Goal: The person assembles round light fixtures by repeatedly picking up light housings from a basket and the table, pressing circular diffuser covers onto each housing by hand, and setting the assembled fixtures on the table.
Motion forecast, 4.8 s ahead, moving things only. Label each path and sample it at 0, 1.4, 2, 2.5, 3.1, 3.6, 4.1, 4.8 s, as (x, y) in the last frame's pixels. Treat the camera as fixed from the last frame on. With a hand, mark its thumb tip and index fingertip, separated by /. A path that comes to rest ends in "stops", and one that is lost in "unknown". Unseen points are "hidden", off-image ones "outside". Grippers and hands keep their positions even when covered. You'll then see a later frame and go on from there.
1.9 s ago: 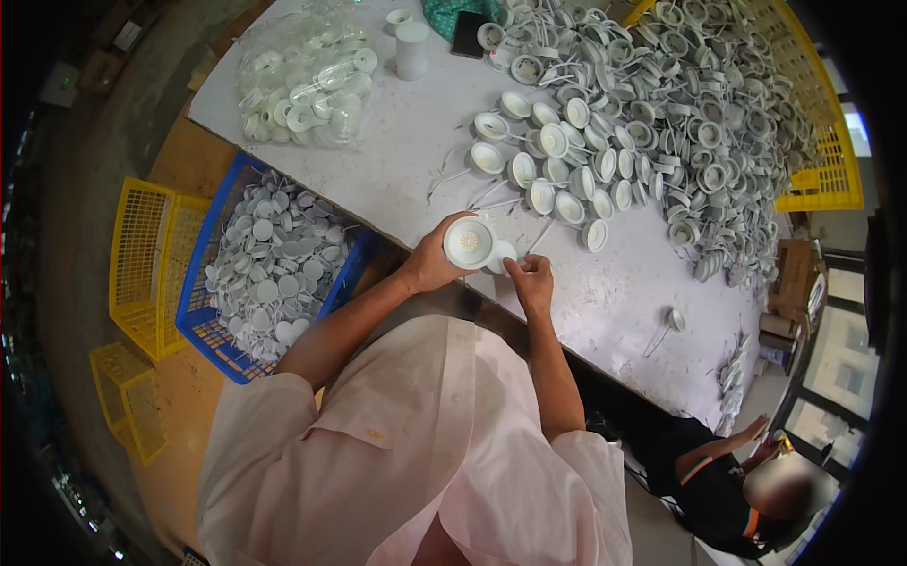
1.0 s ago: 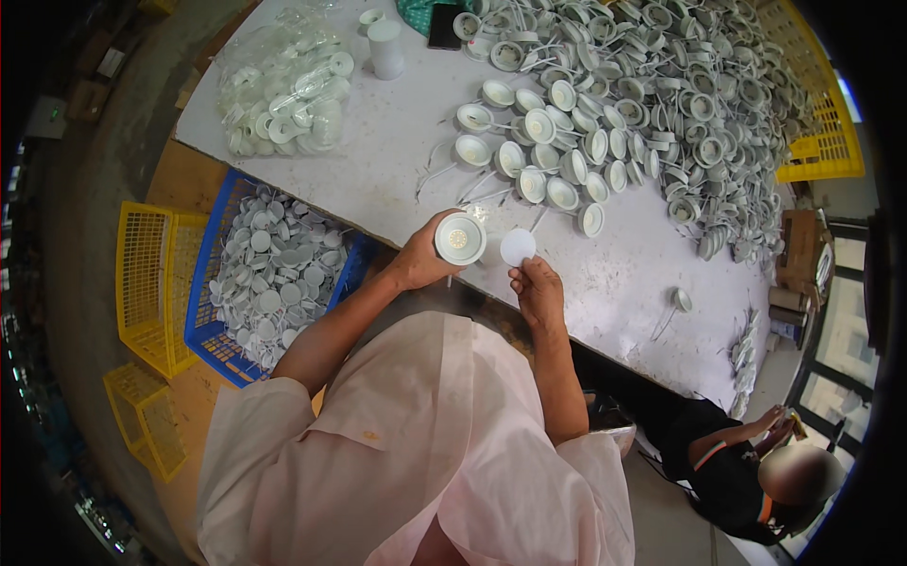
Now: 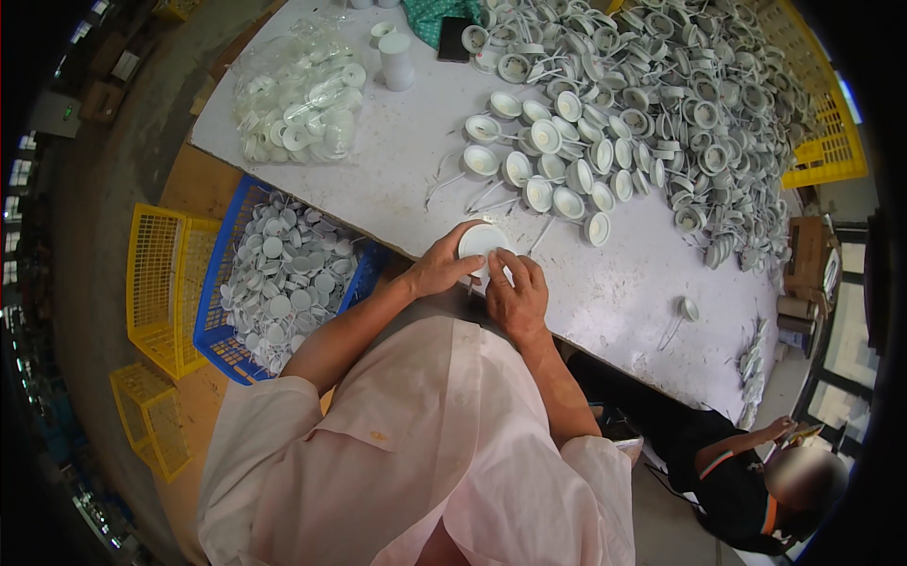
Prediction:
white round light housing with wire: (482, 249) (315, 269) hidden hidden hidden hidden hidden hidden
white round light housing with wire: (687, 308) (684, 311) (643, 266) (562, 244) (419, 236) (429, 243) (464, 240) (483, 248)
translucent white diffuser disc: (482, 249) (315, 269) hidden hidden hidden hidden hidden hidden
translucent white diffuser disc: hidden (498, 258) (498, 258) (498, 258) (498, 258) (501, 260) (528, 253) (509, 258)
left hand: (483, 261)/(487, 228) (315, 268)/(310, 255) (267, 308)/(261, 295) (274, 278)/(268, 270) (438, 269)/(420, 226) (443, 270)/(425, 228) (469, 267)/(460, 219) (483, 274)/(481, 216)
right hand: (496, 281)/(491, 257) (670, 324)/(675, 329) (622, 283)/(623, 278) (546, 271)/(543, 264) (500, 265)/(518, 266) (517, 258)/(523, 268) (539, 263)/(530, 260) (515, 259)/(517, 265)

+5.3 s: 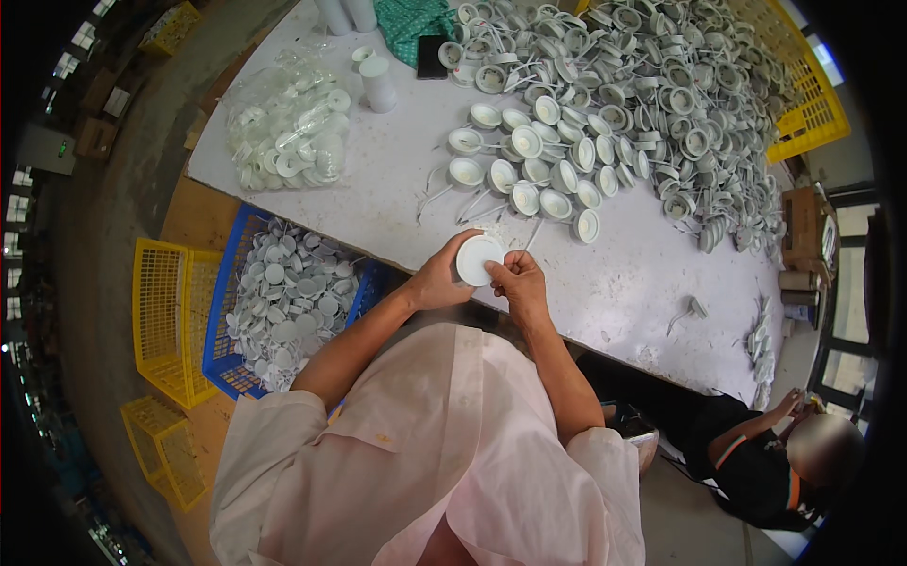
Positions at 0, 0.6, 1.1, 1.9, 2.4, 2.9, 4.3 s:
white round light housing with wire: (479, 260) (477, 266) (477, 268) (317, 298) hidden hidden hidden
white round light housing with wire: (697, 306) (697, 306) (697, 306) (692, 301) (593, 254) (532, 246) hidden
translucent white diffuser disc: (480, 260) (477, 266) (478, 268) (317, 298) hidden hidden hidden
left hand: (473, 289)/(479, 232) (476, 270)/(477, 241) (474, 272)/(480, 247) (321, 300)/(313, 288) (274, 323)/(268, 313) (308, 286)/(305, 278) unknown
right hand: (487, 264)/(503, 264) (483, 267)/(498, 269) (484, 269)/(499, 275) (674, 308)/(675, 314) (579, 277)/(581, 274) (515, 272)/(517, 267) (512, 265)/(517, 269)

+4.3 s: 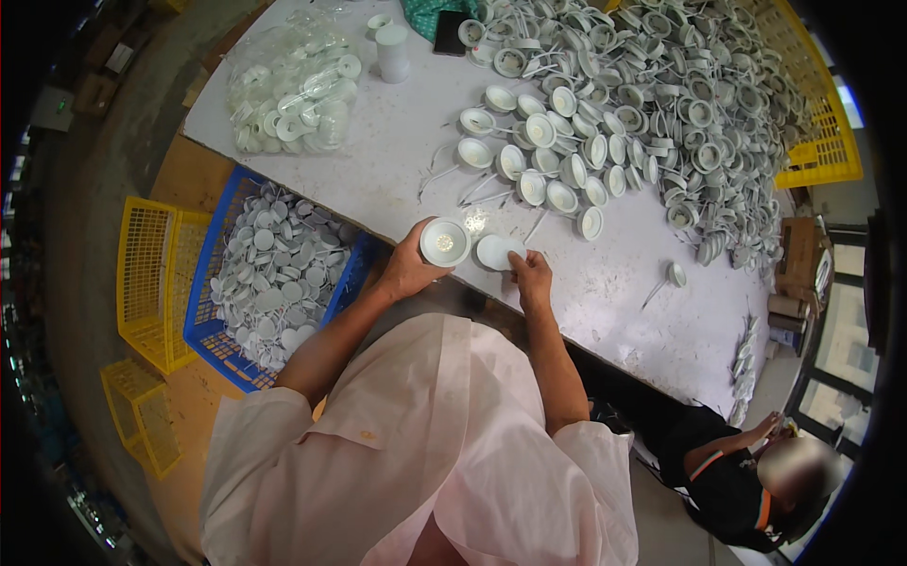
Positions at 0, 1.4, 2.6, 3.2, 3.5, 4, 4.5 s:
white round light housing with wire: hidden (496, 241) (507, 250) (346, 258) (279, 280) hidden hidden
white round light housing with wire: (677, 275) (677, 275) (677, 275) (677, 275) (705, 266) (543, 151) (407, 192)
translucent white diffuser disc: (507, 253) (490, 247) (474, 248) (331, 259) (274, 281) hidden hidden
right hand: (511, 253)/(515, 257) (503, 276)/(495, 253) (488, 278)/(482, 256) (651, 286)/(658, 292) (646, 285)/(647, 287) (571, 269)/(573, 268) (493, 260)/(495, 250)

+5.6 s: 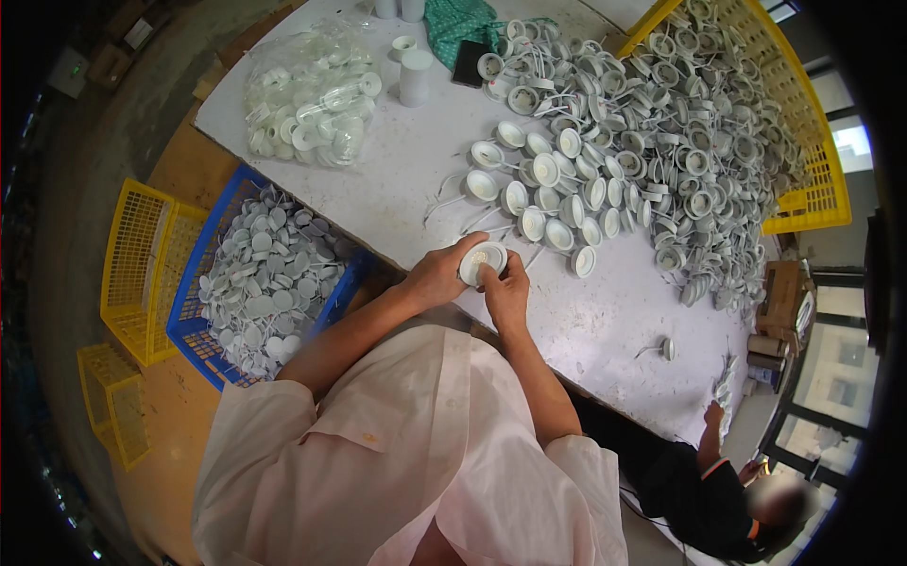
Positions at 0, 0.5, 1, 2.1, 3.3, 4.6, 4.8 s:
white round light housing with wire: (483, 265) (481, 266) (480, 266) (477, 266) (468, 260) (451, 255) (464, 260)
left hand: (475, 277)/(482, 234) (475, 280)/(479, 235) (474, 283)/(479, 236) (470, 261)/(474, 246) (468, 292)/(463, 236) (451, 283)/(448, 236) (456, 287)/(461, 238)
right hand: (484, 266)/(488, 257) (482, 269)/(484, 259) (489, 265)/(491, 255) (484, 271)/(488, 263) (511, 268)/(501, 259) (525, 284)/(523, 274) (525, 290)/(531, 277)

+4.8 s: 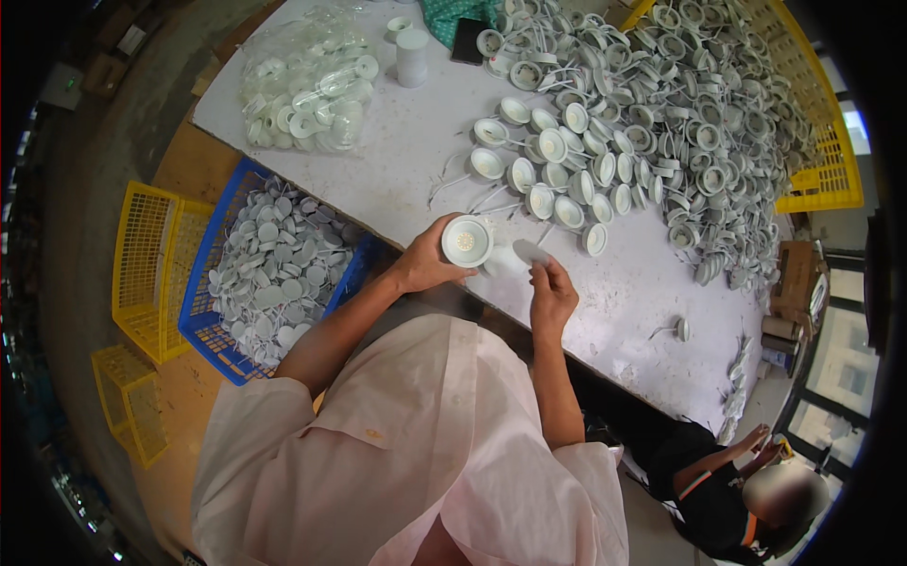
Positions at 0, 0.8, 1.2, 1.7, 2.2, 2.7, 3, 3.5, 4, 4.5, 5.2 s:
white round light housing with wire: (466, 241) (478, 244) (478, 241) (473, 248) (372, 231) (274, 294) (255, 299) hidden hidden hidden hidden
white round light housing with wire: (682, 330) (682, 330) (682, 330) (682, 330) (682, 330) (681, 327) (672, 311) (600, 262) (479, 229) (441, 231) (473, 238)
translucent white diffuser disc: (531, 253) (480, 245) (478, 241) (473, 248) (372, 231) (274, 294) (255, 299) hidden hidden hidden hidden
translucent white diffuser disc: hidden hidden hidden hidden (501, 262) (501, 262) (501, 262) (501, 262) (502, 262) (503, 263) (529, 260)
left hand: (462, 269)/(465, 218) (479, 257)/(482, 222) (476, 245)/(481, 218) (470, 251)/(475, 225) (383, 228)/(373, 216) (280, 299)/(273, 288) (259, 305)/(255, 298) (235, 287)/(227, 283) (488, 272)/(476, 212) (449, 259)/(437, 213) (469, 268)/(467, 216)
right hand: (534, 269)/(540, 256) (489, 275)/(488, 256) (488, 272)/(483, 251) (478, 279)/(476, 256) (619, 291)/(625, 286) (658, 327)/(657, 334) (645, 325)/(643, 329) (569, 291)/(574, 294) (481, 274)/(488, 276) (518, 269)/(533, 270) (538, 269)/(530, 265)

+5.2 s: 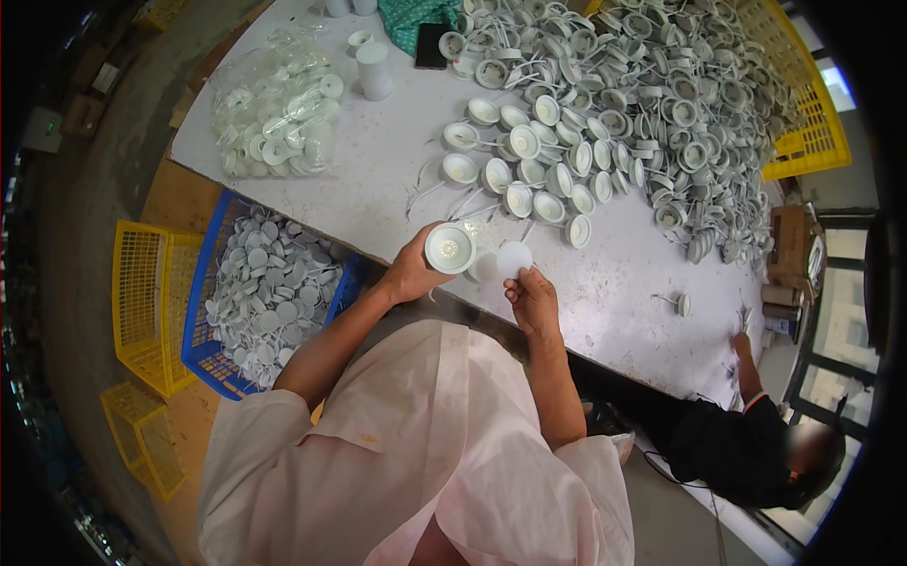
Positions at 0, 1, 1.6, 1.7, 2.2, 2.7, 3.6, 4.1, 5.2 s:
white round light housing with wire: (449, 248) (471, 261) (471, 262) (470, 262) (476, 265) (352, 265) hidden hidden hidden
white round light housing with wire: (683, 304) (683, 304) (683, 304) (683, 304) (683, 304) (683, 304) (630, 283) (596, 279) (512, 257)
translucent white diffuser disc: (513, 260) (477, 261) (470, 258) (469, 258) (471, 261) (338, 263) hidden hidden hidden
left hand: (453, 276)/(445, 225) (468, 285)/(473, 236) (470, 262)/(474, 236) (468, 263)/(472, 237) (468, 264)/(470, 238) (338, 262)/(336, 251) (222, 326)/(225, 327) (380, 269)/(382, 264) (509, 281)/(506, 225)
right hand: (523, 268)/(514, 266) (489, 290)/(484, 266) (485, 290)/(477, 260) (478, 288)/(474, 265) (485, 289)/(479, 270) (650, 301)/(647, 310) (597, 308)/(599, 309) (563, 318)/(566, 322) (520, 295)/(524, 273)

